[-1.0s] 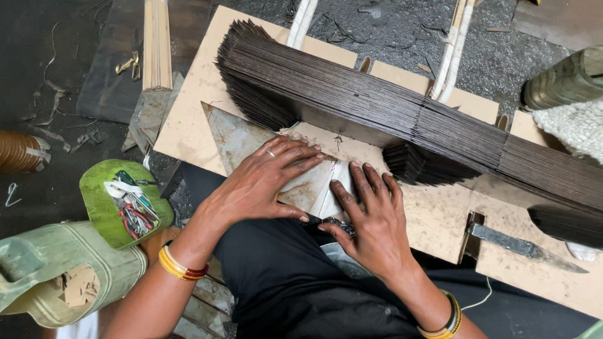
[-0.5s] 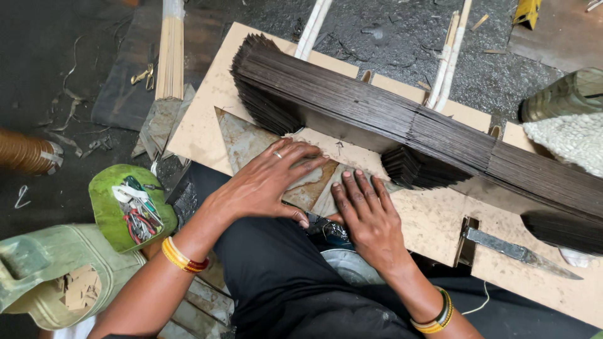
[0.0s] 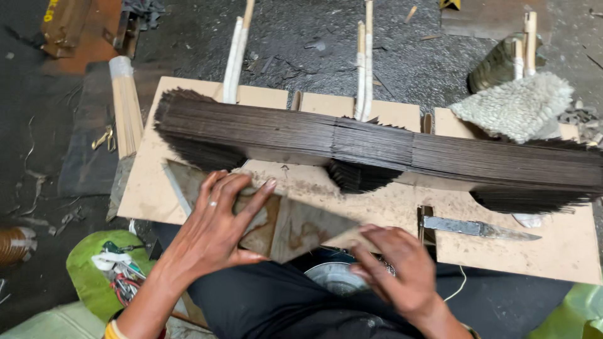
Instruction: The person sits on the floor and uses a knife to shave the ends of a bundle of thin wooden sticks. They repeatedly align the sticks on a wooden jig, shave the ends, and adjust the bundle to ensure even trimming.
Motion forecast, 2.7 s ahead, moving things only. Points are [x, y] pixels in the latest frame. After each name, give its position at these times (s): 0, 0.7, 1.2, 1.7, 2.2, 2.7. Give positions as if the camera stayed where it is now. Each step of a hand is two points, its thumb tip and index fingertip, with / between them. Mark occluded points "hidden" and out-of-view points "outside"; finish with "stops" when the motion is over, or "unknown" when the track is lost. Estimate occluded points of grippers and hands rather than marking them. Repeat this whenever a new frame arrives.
thin metal lamination sheet with pointed ends: [264, 222] [234, 203] [203, 164] [198, 156] [271, 150] [278, 160]
knife with tape-wrapped handle: [479, 229] [458, 238] [448, 188] [445, 175] [401, 204] [398, 211]
left hand: [265, 264]/[269, 186] [252, 215]/[259, 185] [210, 163]/[197, 147] [212, 154]/[196, 134] [281, 155]/[277, 131] [287, 167]/[289, 147]
right hand: [352, 262]/[356, 240] [455, 252]/[455, 231] [441, 194]/[458, 188] [440, 178]/[452, 171] [416, 219]/[407, 212] [405, 222]/[401, 218]

